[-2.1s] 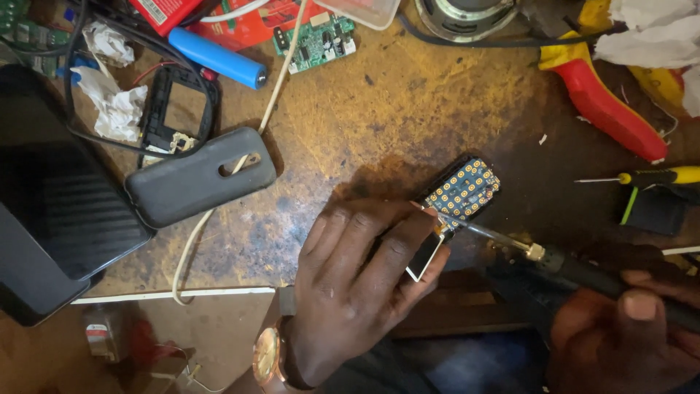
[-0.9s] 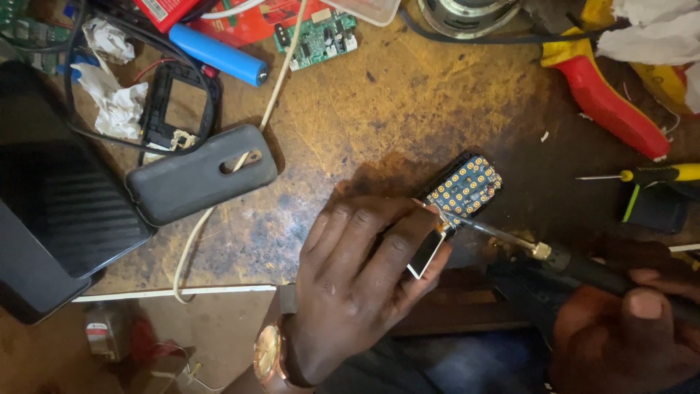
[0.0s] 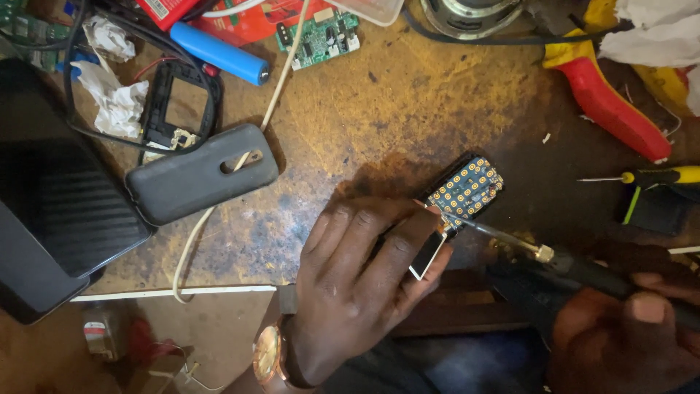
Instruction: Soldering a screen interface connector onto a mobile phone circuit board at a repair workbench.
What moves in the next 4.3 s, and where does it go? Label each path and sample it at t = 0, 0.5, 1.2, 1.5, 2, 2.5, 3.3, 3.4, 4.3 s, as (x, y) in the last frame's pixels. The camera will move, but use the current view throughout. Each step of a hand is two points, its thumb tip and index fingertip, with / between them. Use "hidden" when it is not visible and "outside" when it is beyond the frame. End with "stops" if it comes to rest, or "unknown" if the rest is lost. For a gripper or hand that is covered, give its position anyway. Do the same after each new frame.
right hand: (658, 302)/(624, 296) (655, 302)/(643, 291) (660, 307)/(642, 290) (663, 303)/(636, 299) (658, 310)/(642, 297) (659, 301)/(629, 300) (657, 307)/(638, 283) (668, 300)/(626, 299) (662, 307)/(637, 297)

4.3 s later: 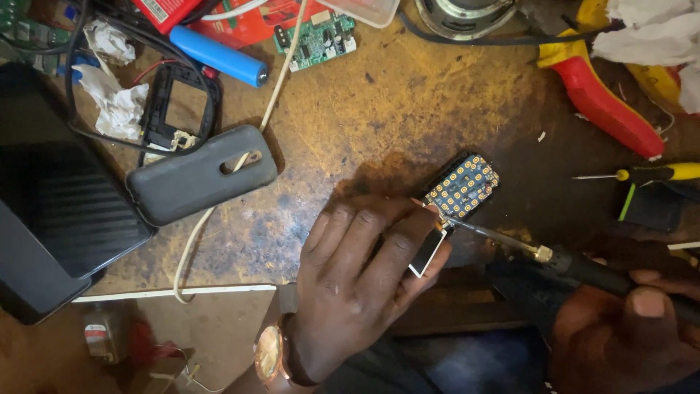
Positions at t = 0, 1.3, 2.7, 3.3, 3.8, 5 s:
black-handled soldering iron: (582, 269) (585, 270) outside hidden hidden (582, 271)
yellow and black precision screwdriver: (653, 174) (653, 174) (653, 174) (622, 180) (566, 191) (374, 263)
left hand: (449, 239)/(435, 212) (446, 240)/(434, 215) (452, 256)/(425, 219) (670, 181)/(666, 173) (557, 219)/(583, 193) (412, 253)/(396, 242)
right hand: (655, 302)/(631, 292) (630, 299)/(637, 303) outside outside outside (653, 307)/(633, 278)

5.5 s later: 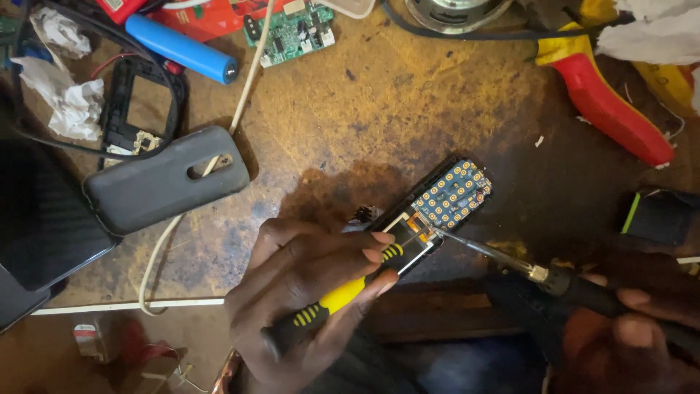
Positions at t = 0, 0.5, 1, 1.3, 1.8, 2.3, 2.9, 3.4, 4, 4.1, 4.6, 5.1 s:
left hand: (392, 273)/(376, 263) (392, 274)/(379, 266) (394, 279)/(378, 269) (395, 276)/(381, 270) (392, 276)/(379, 273) (392, 276)/(380, 268) (385, 273)/(371, 268) (385, 271)/(371, 264) (384, 270)/(370, 266) (384, 269)/(370, 265) (379, 267)/(365, 261) (379, 263)/(365, 260)
right hand: (660, 344)/(648, 313) (633, 324)/(630, 312) (621, 319)/(574, 295) (603, 317)/(574, 293) (640, 324)/(628, 306) (616, 278)/(635, 326) (631, 315)/(642, 314) (642, 332)/(636, 310) (637, 312)/(628, 296) (620, 294)/(631, 320) (643, 313)/(585, 304) (596, 322)/(587, 299)

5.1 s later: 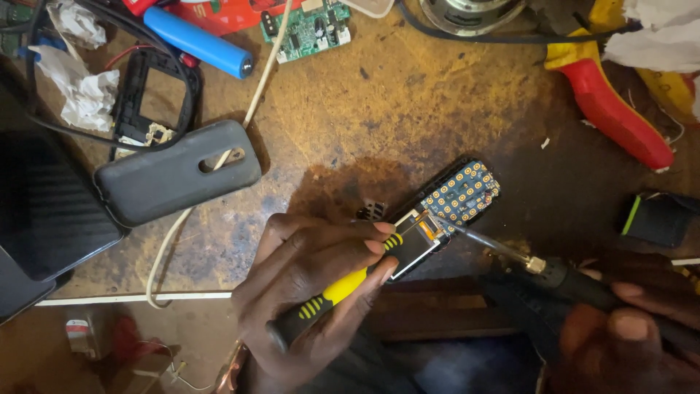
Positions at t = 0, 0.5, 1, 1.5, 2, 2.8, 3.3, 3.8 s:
right hand: (597, 320)/(587, 299) (644, 316)/(629, 294) (638, 314)/(622, 290) (651, 319)/(630, 291) (635, 315)/(610, 290) (610, 308)/(579, 286) (636, 310)/(593, 288) (641, 316)/(624, 287)

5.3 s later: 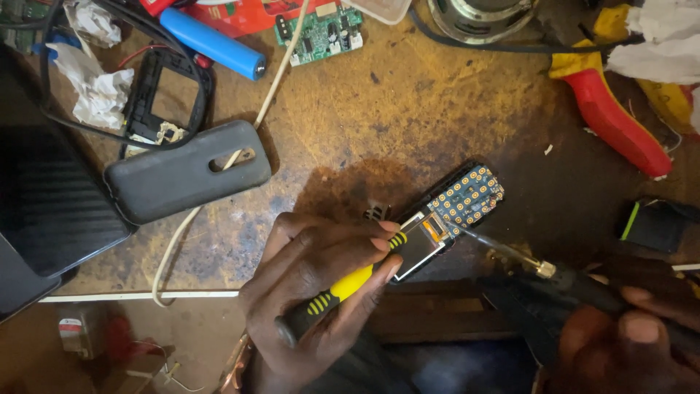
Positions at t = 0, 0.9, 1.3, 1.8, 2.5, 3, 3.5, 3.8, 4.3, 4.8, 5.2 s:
black-handled soldering iron: (582, 289) outside outside hidden hidden hidden hidden hidden hidden hidden hidden
yellow and black precision screwdriver: (357, 279) (318, 320) (478, 124) (462, 86) stops
left hand: (394, 257)/(385, 251) (356, 303)/(348, 284) (499, 157)/(487, 81) (260, 244)/(259, 192) unknown
right hand: (650, 321)/(634, 299) outside outside outside outside unknown

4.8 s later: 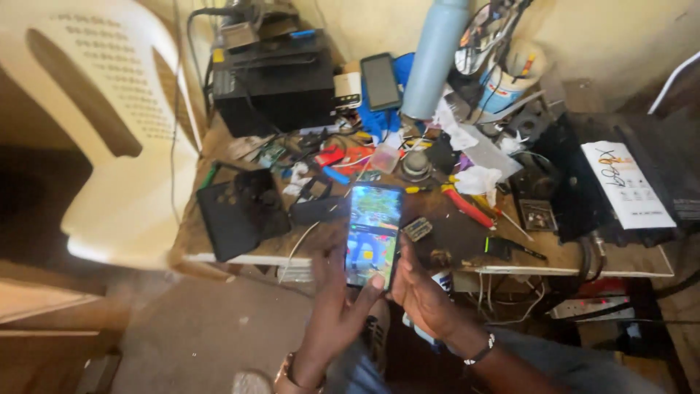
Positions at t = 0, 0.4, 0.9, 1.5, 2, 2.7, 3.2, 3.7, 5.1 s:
left hand: (374, 276)/(357, 231) (347, 280)/(359, 257) (357, 273)/(363, 247) (357, 273)/(361, 245) (358, 275)/(360, 248) (352, 277)/(357, 244) (360, 274)/(359, 248) (354, 280)/(357, 247) (355, 279)/(355, 246)
right hand: (405, 261)/(386, 230) (384, 281)/(389, 238) (385, 276)/(386, 235) (381, 280)/(381, 236) (384, 275)/(384, 238) (393, 287)/(394, 243) (387, 283)/(388, 240) (386, 280)/(389, 240) (383, 280)/(385, 236)

